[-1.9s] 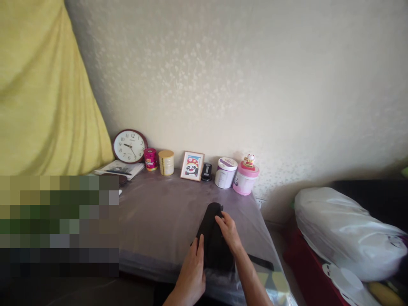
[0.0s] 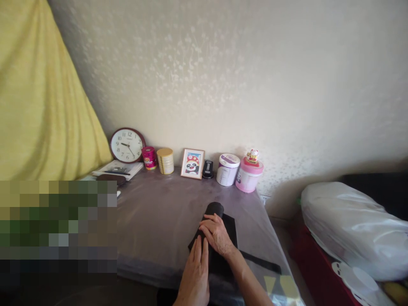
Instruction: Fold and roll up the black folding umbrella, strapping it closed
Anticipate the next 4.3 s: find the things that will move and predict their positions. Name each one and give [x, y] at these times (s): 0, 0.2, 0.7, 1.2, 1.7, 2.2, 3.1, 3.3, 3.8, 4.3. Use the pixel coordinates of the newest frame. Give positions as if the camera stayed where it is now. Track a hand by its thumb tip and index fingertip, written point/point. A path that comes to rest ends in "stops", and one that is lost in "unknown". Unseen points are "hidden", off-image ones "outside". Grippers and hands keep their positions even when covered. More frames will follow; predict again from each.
left hand: [198, 279]/[206, 241] [196, 283]/[204, 240] [194, 280]/[205, 239] [198, 269]/[208, 231] [199, 272]/[205, 235] [196, 273]/[205, 237] [195, 270]/[196, 235] [195, 270]/[200, 235] [200, 264]/[204, 238] [198, 265]/[201, 238]
right hand: [202, 227]/[197, 231] [206, 215]/[201, 220] [224, 215]/[219, 211] [238, 224]/[234, 221] [242, 233]/[239, 230] [228, 227]/[228, 222] [208, 217]/[204, 216] [206, 219]/[201, 220] stops

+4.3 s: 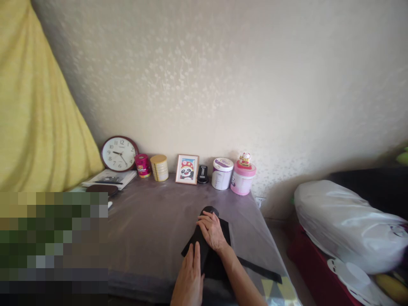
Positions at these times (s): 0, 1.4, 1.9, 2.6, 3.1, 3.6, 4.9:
left hand: [195, 274]/[197, 245] [191, 278]/[195, 244] [190, 281]/[196, 245] [192, 278]/[193, 241] [190, 273]/[195, 245] [189, 275]/[194, 246] [192, 268]/[192, 242]
right hand: [201, 223]/[195, 225] [218, 233]/[219, 225] [203, 227]/[205, 219] [196, 228]/[193, 230] [196, 231]/[191, 230] [198, 220]/[193, 223] [213, 225]/[218, 216]

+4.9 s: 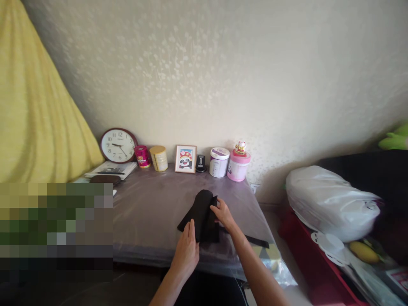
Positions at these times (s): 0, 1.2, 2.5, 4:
right hand: [212, 206]/[215, 199] [196, 208]/[193, 204] [196, 202]/[191, 201] [208, 206]/[205, 204]

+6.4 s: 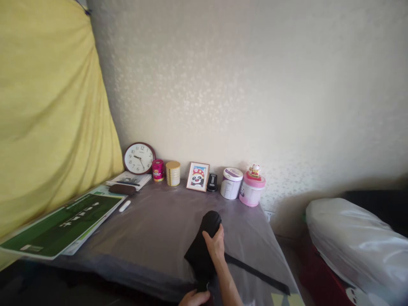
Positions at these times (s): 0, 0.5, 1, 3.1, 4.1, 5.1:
black folding umbrella: [205, 247] [209, 242] [220, 240] [223, 248] [221, 256] [219, 255]
right hand: [206, 231]/[219, 223] [211, 230]/[216, 227] [225, 229]/[223, 224] [224, 234]/[221, 232] [222, 239]/[219, 240] [219, 243]/[215, 240]

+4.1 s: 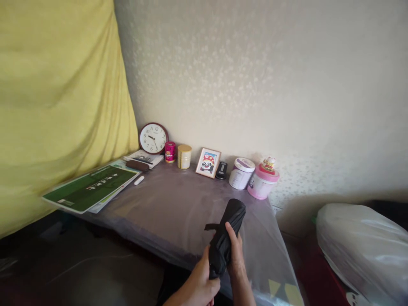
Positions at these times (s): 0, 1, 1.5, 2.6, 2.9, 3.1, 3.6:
black folding umbrella: [225, 239] [223, 238] [216, 232] stops
left hand: [218, 280]/[215, 243] [215, 272]/[206, 228] [205, 255]/[208, 225] [202, 258]/[213, 234] [203, 261]/[207, 232] [198, 263]/[201, 233] [192, 263]/[206, 236]

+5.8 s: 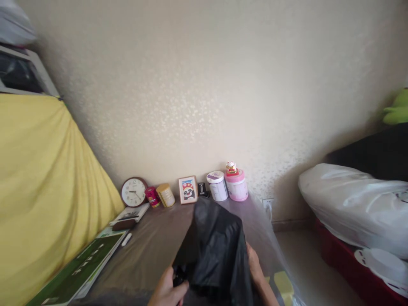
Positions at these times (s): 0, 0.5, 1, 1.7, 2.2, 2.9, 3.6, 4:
black folding umbrella: [212, 252] [216, 247] [208, 245] [221, 251] [215, 247] [221, 248] stops
left hand: [189, 278]/[188, 269] [200, 287]/[194, 294] [206, 279]/[202, 276] [201, 283]/[204, 251] [203, 286]/[202, 248] [206, 278]/[214, 259] [219, 283]/[214, 248] [208, 278]/[213, 250]

